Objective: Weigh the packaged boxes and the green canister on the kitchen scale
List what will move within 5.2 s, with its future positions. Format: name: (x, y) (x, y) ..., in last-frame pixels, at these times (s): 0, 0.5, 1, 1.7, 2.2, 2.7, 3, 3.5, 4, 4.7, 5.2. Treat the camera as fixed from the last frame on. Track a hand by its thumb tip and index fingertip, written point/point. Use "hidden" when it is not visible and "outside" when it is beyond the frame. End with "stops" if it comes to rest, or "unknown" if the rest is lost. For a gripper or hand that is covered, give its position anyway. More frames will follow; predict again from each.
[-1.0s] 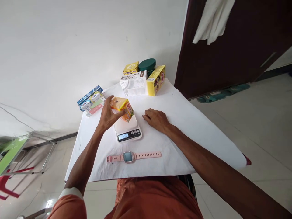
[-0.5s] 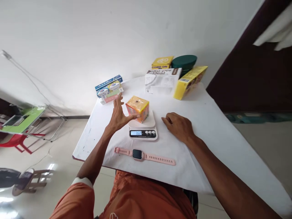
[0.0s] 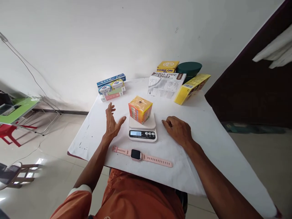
small orange and yellow box: (140, 109) (141, 109) (111, 101) (106, 95) stops
white Super Meal box: (166, 85) (166, 85) (166, 85) (166, 85) (166, 85) (167, 83) (167, 83) (163, 85) (146, 95) (144, 107) (145, 107)
left hand: (125, 117)/(112, 102) (149, 118)/(130, 96) (116, 102)/(103, 96) (113, 99)/(97, 93) (161, 86)/(156, 66) (159, 89)/(161, 72) (159, 90)/(161, 72) (157, 88)/(152, 78) (135, 102)/(130, 88) (127, 98)/(121, 78) (140, 111)/(139, 95)

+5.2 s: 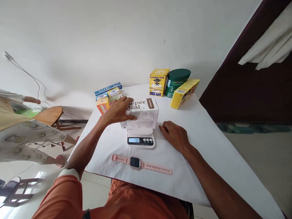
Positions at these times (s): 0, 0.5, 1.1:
white Super Meal box: (139, 114) (125, 93) (120, 92)
left hand: (135, 119)/(133, 103) (126, 93)/(120, 86) (154, 89)/(148, 77)

